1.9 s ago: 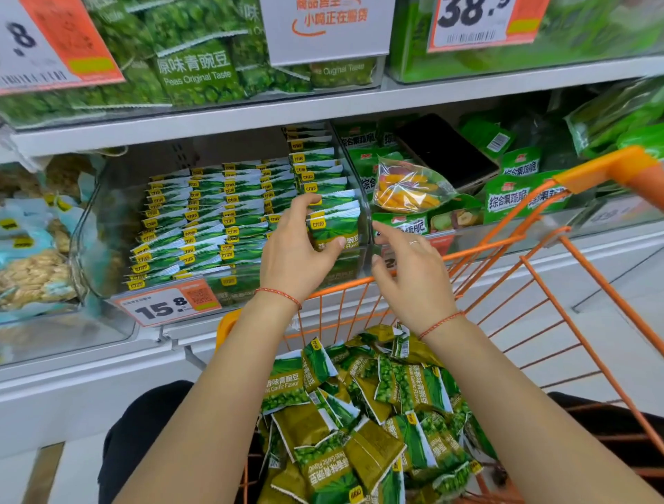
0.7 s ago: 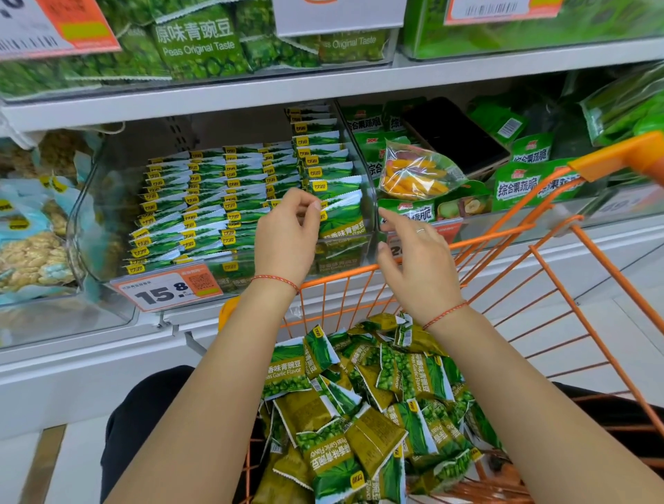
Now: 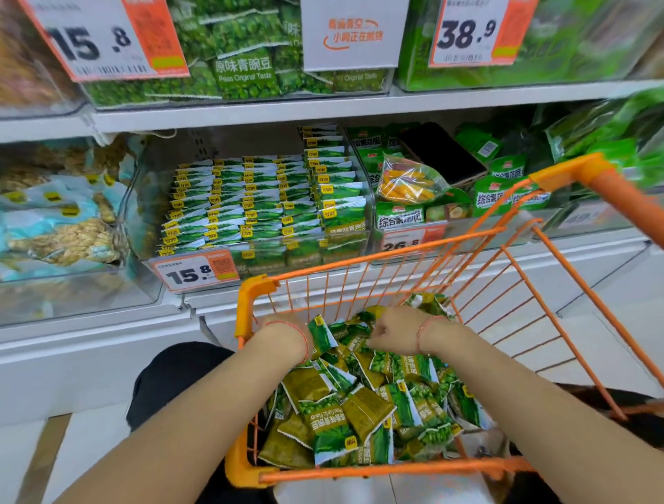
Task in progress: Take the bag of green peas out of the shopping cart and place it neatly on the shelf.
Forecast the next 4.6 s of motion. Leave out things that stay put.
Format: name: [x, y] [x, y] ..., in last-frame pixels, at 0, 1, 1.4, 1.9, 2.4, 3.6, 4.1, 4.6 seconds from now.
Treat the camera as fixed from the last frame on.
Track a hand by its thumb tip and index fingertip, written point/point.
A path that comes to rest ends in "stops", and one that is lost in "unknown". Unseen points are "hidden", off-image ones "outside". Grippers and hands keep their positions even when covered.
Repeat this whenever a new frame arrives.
first bunch of green pea packets: hidden [385, 285] [401, 291] [403, 314] [408, 307] [407, 272] [315, 213] [266, 158]
left hand: [289, 345]/[287, 348] [389, 285]/[385, 266] [400, 286]/[405, 234] [297, 359]/[291, 351] [325, 305]/[321, 308] [395, 270]/[381, 257] [316, 202]/[325, 210] [260, 140]/[252, 160]
right hand: [362, 337]/[385, 348] [409, 264]/[400, 269] [399, 272]/[380, 271] [385, 298]/[377, 298] [396, 293]/[392, 289] [393, 277]/[387, 266] [325, 207]/[347, 192] [331, 159]/[351, 149]

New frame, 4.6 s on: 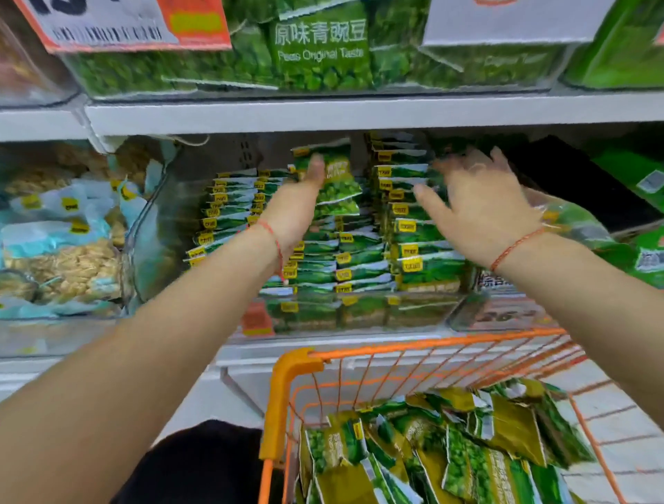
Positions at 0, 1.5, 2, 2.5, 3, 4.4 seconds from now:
first bunch of green pea packets: [329, 179] [357, 158] [355, 158] [355, 164] stops
left hand: [320, 151]/[305, 174] [339, 174]/[328, 162] [343, 164]/[322, 172] [343, 171]/[318, 168] [356, 212]/[360, 196] [448, 419]/[406, 363]
right hand: [420, 185]/[442, 170] [419, 194]/[425, 201] [418, 195]/[423, 201] [420, 195]/[426, 198] [477, 183]/[444, 196] outside/[477, 446]

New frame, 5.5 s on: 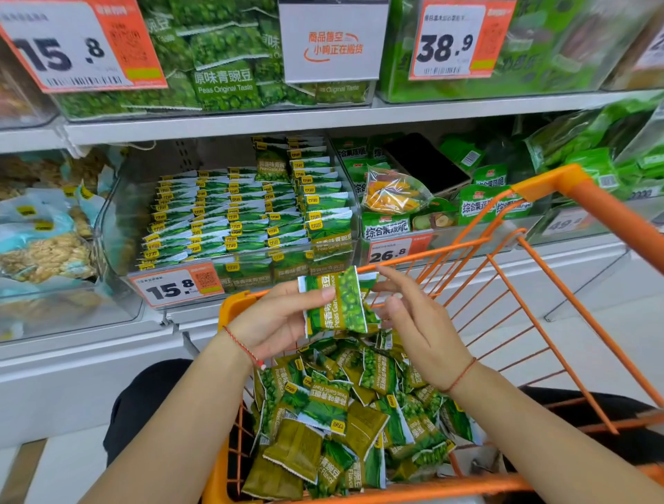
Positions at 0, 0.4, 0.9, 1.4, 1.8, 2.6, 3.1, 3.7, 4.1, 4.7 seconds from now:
second bunch of green pea packets: [336, 302] [344, 313] [355, 329] [364, 345] [376, 333] [363, 324] [363, 320] [365, 298] [292, 227] [268, 172]
left hand: [338, 297]/[354, 291] [348, 306]/[355, 299] [354, 327]/[347, 304] [335, 306]/[339, 317] [346, 396]/[311, 385] [354, 314]/[364, 283] [347, 311]/[350, 287] [365, 288]/[352, 239] [307, 243]/[301, 228] [277, 165]/[249, 167]
right hand: [379, 294]/[364, 272] [361, 311]/[355, 322] [368, 294]/[362, 302] [365, 331]/[384, 308] [381, 319]/[406, 301] [373, 311]/[394, 287] [382, 297]/[375, 294] [365, 300]/[366, 274] [294, 228]/[304, 236] [319, 183]/[328, 167]

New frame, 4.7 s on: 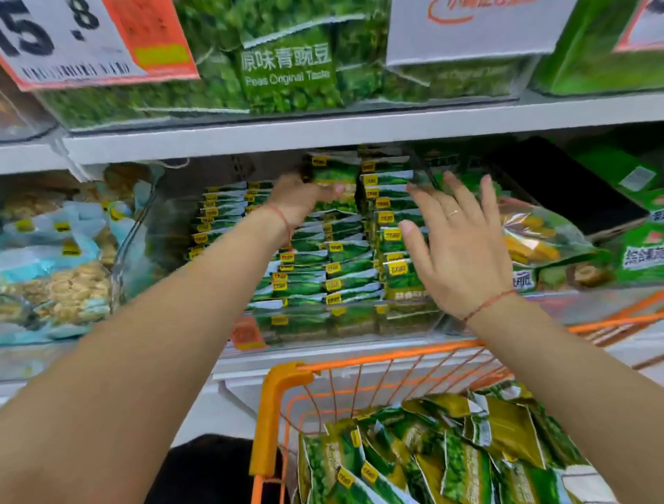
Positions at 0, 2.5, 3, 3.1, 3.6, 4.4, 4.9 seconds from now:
second bunch of green pea packets: [334, 193] [344, 198] [344, 198] [344, 198] [343, 198] [344, 197] [351, 216]
right hand: [406, 214]/[415, 188] [416, 213]/[417, 219] [417, 214]/[418, 222] [417, 214]/[418, 222] [417, 212]/[418, 222] [418, 215]/[420, 221] [484, 207]/[461, 204]

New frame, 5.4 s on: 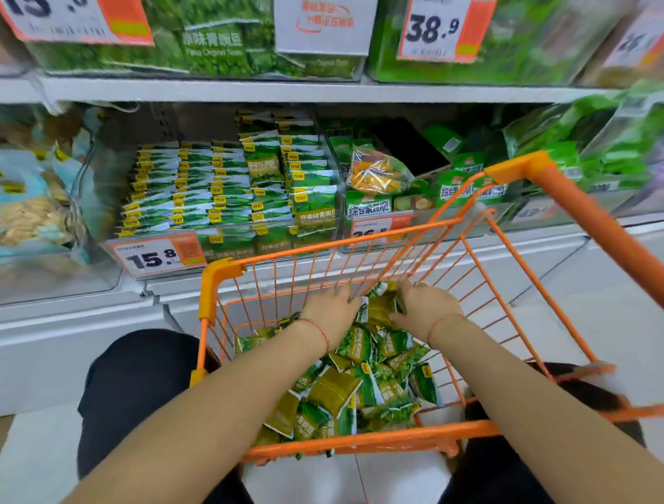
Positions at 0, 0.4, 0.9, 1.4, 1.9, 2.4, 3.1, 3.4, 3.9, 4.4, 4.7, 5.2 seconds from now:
third bunch of green pea packets: hidden [378, 299] [357, 286] [354, 267] [349, 265] [362, 292] [363, 277] [360, 287] [365, 293] [369, 277] [367, 287] [363, 292]
left hand: [336, 324]/[354, 294] [335, 302]/[358, 276] [327, 258]/[344, 248] [333, 231]/[334, 233] [327, 244]/[330, 214] [349, 272]/[357, 267] [356, 254]/[349, 266] [356, 265]/[362, 252] [366, 281]/[368, 285] [355, 275]/[373, 269] [352, 269]/[369, 273] [352, 262]/[362, 266]
right hand: [390, 311]/[400, 283] [375, 338]/[374, 291] [381, 301]/[379, 291] [380, 282]/[387, 265] [374, 288]/[387, 273] [374, 313]/[360, 297] [375, 296]/[365, 276] [378, 293]/[371, 284] [390, 267]/[388, 251] [381, 272]/[378, 242] [367, 289]/[377, 251] [365, 288]/[383, 302]

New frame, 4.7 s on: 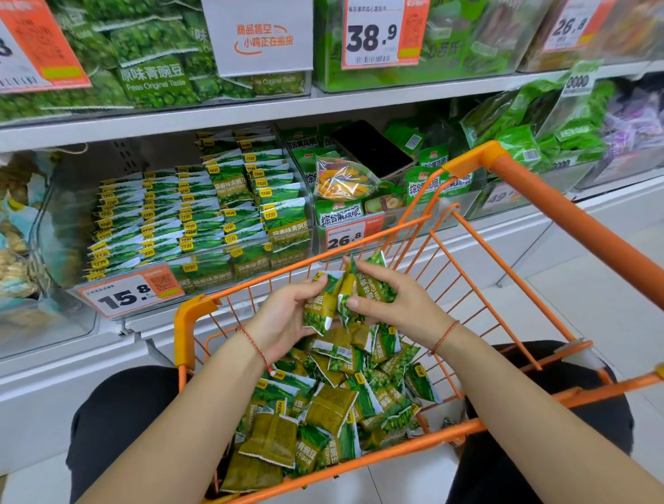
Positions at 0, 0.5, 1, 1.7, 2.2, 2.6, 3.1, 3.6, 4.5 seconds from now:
third bunch of green pea packets: [345, 295] [342, 301] [319, 265] [344, 279] [347, 279] [348, 290] [339, 288] [335, 271] [225, 183]
left hand: [329, 279]/[347, 281] [325, 274]/[339, 275] [301, 240]/[303, 237] [332, 260]/[335, 258] [340, 271]/[344, 267] [349, 274]/[349, 266] [332, 259]/[331, 237] [325, 247]/[324, 239] [225, 187]/[232, 186]
right hand: [345, 299]/[350, 259] [342, 298]/[365, 307] [379, 274]/[387, 230] [375, 273]/[377, 259] [379, 252]/[367, 251] [364, 268]/[354, 271] [358, 270]/[338, 282] [330, 287]/[325, 263] [270, 183]/[277, 179]

